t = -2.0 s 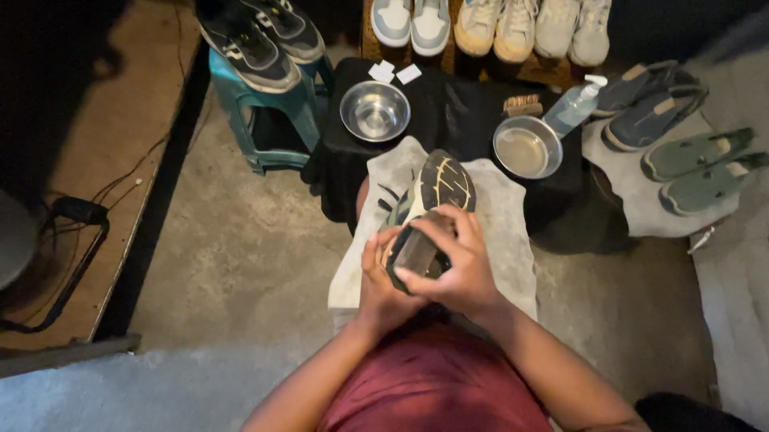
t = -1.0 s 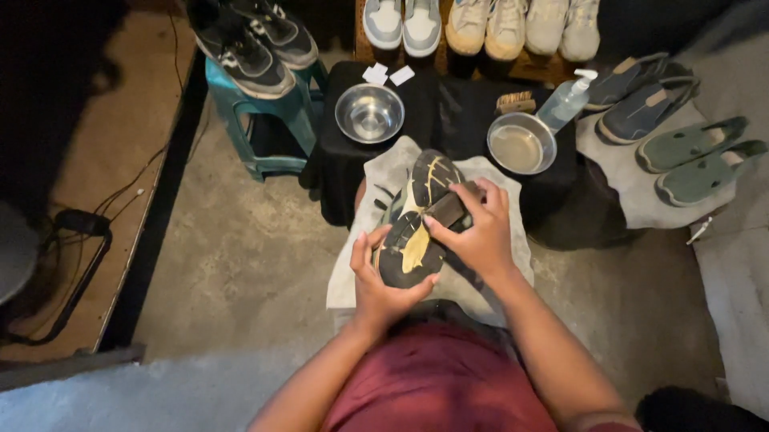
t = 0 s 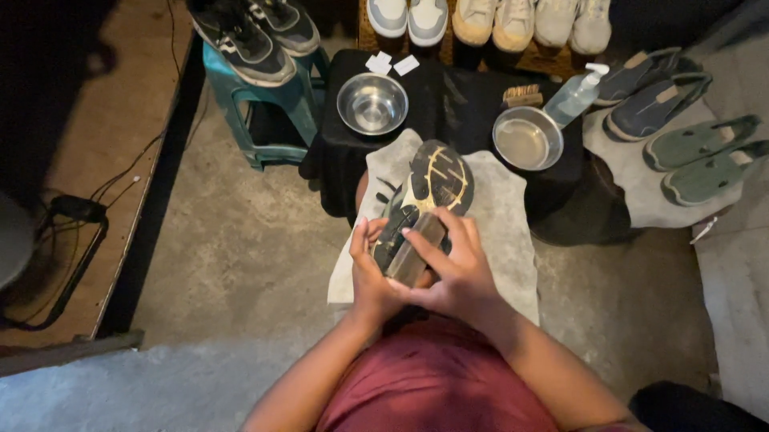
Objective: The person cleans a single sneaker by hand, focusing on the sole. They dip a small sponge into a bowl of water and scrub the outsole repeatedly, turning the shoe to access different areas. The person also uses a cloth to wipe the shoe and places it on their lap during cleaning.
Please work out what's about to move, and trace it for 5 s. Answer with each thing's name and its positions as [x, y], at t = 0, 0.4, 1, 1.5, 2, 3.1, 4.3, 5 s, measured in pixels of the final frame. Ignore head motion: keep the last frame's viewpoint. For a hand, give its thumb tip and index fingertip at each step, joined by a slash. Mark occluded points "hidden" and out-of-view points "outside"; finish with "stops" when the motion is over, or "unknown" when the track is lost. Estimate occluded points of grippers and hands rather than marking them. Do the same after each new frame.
dark rectangular scrub brush: [416, 250] [414, 261] [445, 216] [439, 233] [426, 254] [420, 212] [442, 197] [417, 232]
left hand: [434, 285]/[358, 221] [426, 277]/[360, 224] [430, 274]/[357, 227] [440, 275]/[392, 222] [426, 266]/[398, 218] [436, 273]/[363, 219] [439, 273]/[362, 226] [431, 273]/[360, 225]
right hand: [389, 280]/[406, 231] [386, 297]/[399, 243] [425, 232]/[440, 199] [418, 246]/[436, 215] [399, 280]/[416, 235] [395, 231]/[413, 192] [420, 208]/[441, 179] [395, 249]/[412, 211]

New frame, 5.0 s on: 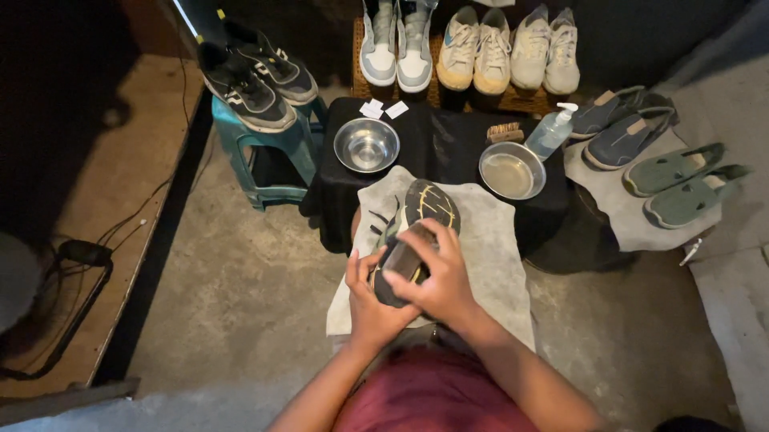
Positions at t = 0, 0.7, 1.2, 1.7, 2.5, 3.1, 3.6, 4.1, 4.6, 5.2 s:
dark rectangular scrub brush: [406, 256] [396, 269] [414, 256] [430, 238] [432, 238] [417, 273] [430, 247] [434, 236] [426, 243] [416, 265]
left hand: [423, 295]/[353, 251] [421, 296]/[358, 254] [420, 293]/[361, 248] [422, 294]/[367, 247] [434, 309]/[380, 236] [417, 298]/[379, 237] [428, 305]/[376, 234] [430, 303]/[379, 234] [430, 301]/[381, 236] [422, 299]/[375, 235]
right hand: [386, 273]/[401, 236] [372, 305]/[381, 254] [395, 284]/[400, 242] [411, 255]/[424, 222] [413, 254]/[429, 222] [393, 302]/[405, 258] [410, 265]/[425, 234] [415, 250]/[430, 221] [406, 257]/[423, 225] [394, 294]/[406, 245]

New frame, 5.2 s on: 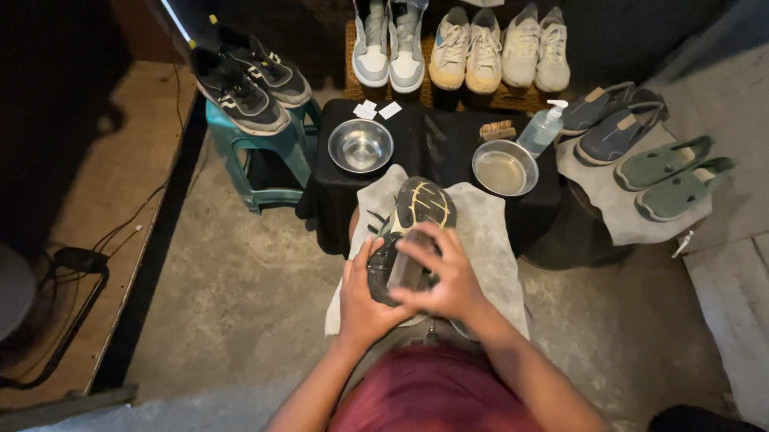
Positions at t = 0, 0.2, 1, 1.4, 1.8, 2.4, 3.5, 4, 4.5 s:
dark rectangular scrub brush: [410, 264] [417, 243] [399, 248] [397, 248] [396, 259] [414, 254] [412, 267] [424, 251] [431, 238]
left hand: [418, 297]/[369, 236] [426, 299]/[376, 236] [413, 293]/[366, 237] [416, 295]/[364, 239] [417, 296]/[366, 239] [419, 295]/[366, 236] [410, 298]/[361, 246] [420, 297]/[361, 246] [424, 292]/[384, 243]
right hand: [389, 293]/[399, 244] [397, 261]/[413, 224] [380, 267]/[396, 229] [375, 268]/[394, 229] [376, 278]/[391, 236] [395, 268]/[405, 232] [393, 296]/[402, 252] [406, 270]/[415, 234] [413, 251]/[428, 220]

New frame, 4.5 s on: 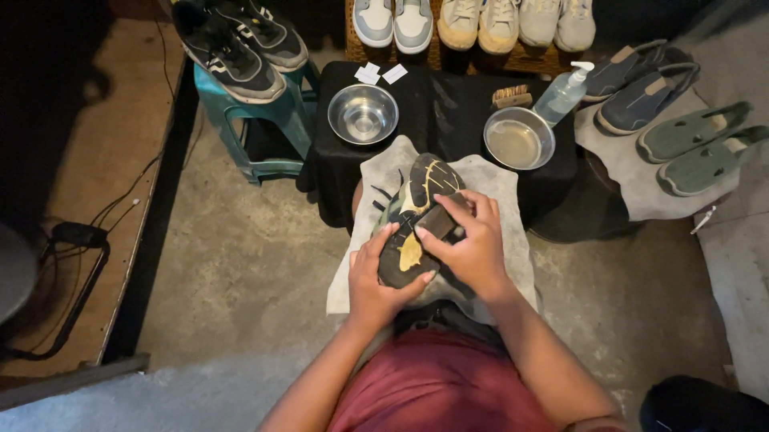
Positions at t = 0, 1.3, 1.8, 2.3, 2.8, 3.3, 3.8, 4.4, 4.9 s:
dark rectangular scrub brush: [441, 220] [518, 148] [513, 138] [511, 139] [511, 137] [519, 124] stops
left hand: [433, 277]/[390, 225] [425, 270]/[389, 222] [422, 279]/[382, 227] [422, 275]/[380, 227] [420, 277]/[377, 226] [423, 285]/[370, 227] stops
right hand: [422, 233]/[439, 200] [514, 144]/[519, 134] [494, 141]/[520, 126] [492, 145]/[518, 130] [494, 142]/[518, 126] [502, 128]/[527, 112] [505, 134]/[529, 115] [504, 126]/[548, 100] [498, 125]/[566, 92]

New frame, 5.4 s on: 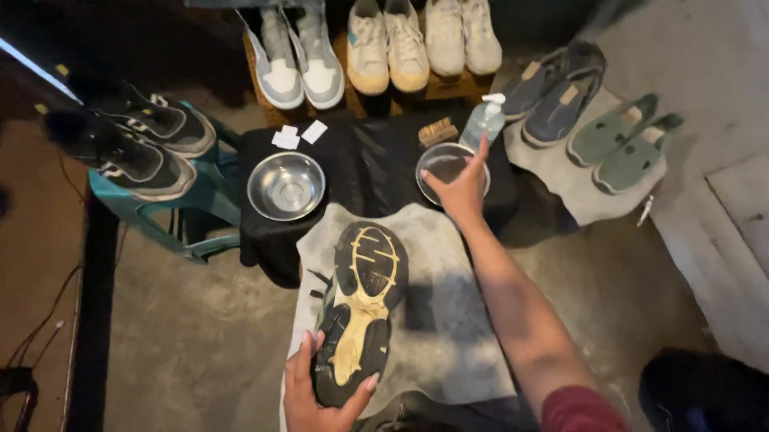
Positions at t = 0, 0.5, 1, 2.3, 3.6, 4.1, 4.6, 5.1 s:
sneaker with black and yellow sole: [359, 312] [360, 313] [360, 313] [343, 330] stops
dark rectangular scrub brush: [447, 169] [453, 165] [415, 207] [359, 310] [348, 349] [343, 376] [355, 343] [342, 339]
left hand: [373, 381]/[306, 336] [372, 382]/[303, 337] [383, 388]/[295, 332] [381, 390]/[296, 346] [382, 387]/[298, 342] [381, 382]/[295, 341] [380, 386]/[292, 348] [379, 379]/[287, 349]
right hand: [425, 172]/[485, 134] [431, 171]/[478, 130] [402, 229]/[425, 174] [338, 331]/[349, 280] [328, 380]/[328, 338] [323, 414]/[319, 367] [337, 373]/[328, 334] [326, 363]/[324, 321]

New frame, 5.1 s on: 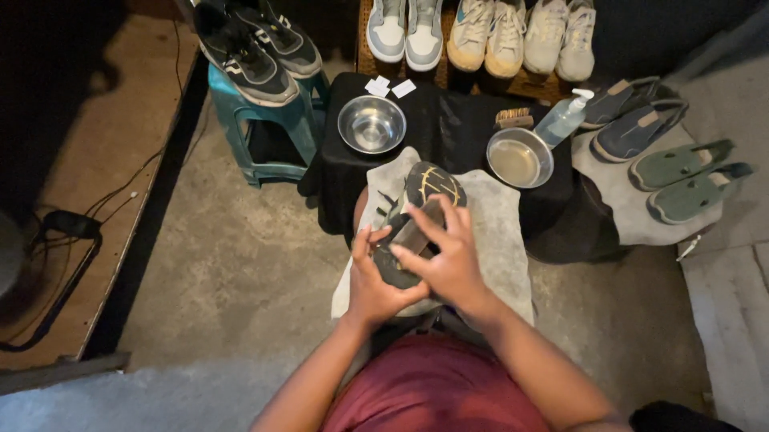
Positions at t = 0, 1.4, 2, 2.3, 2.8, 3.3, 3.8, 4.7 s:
dark rectangular scrub brush: [417, 230] [420, 261] [447, 232] [441, 249] [449, 232] [440, 227] [427, 244] [427, 260]
left hand: [429, 281]/[367, 227] [424, 283]/[369, 239] [442, 290]/[384, 242] [428, 284]/[376, 243] [440, 291]/[374, 238] [438, 285]/[373, 231] [427, 276]/[369, 231] [432, 286]/[376, 239]
right hand: [395, 248]/[409, 209] [400, 289]/[409, 248] [426, 250]/[436, 214] [418, 276]/[423, 237] [425, 253]/[433, 221] [416, 245]/[425, 214] [403, 265]/[412, 228] [399, 287]/[408, 243]

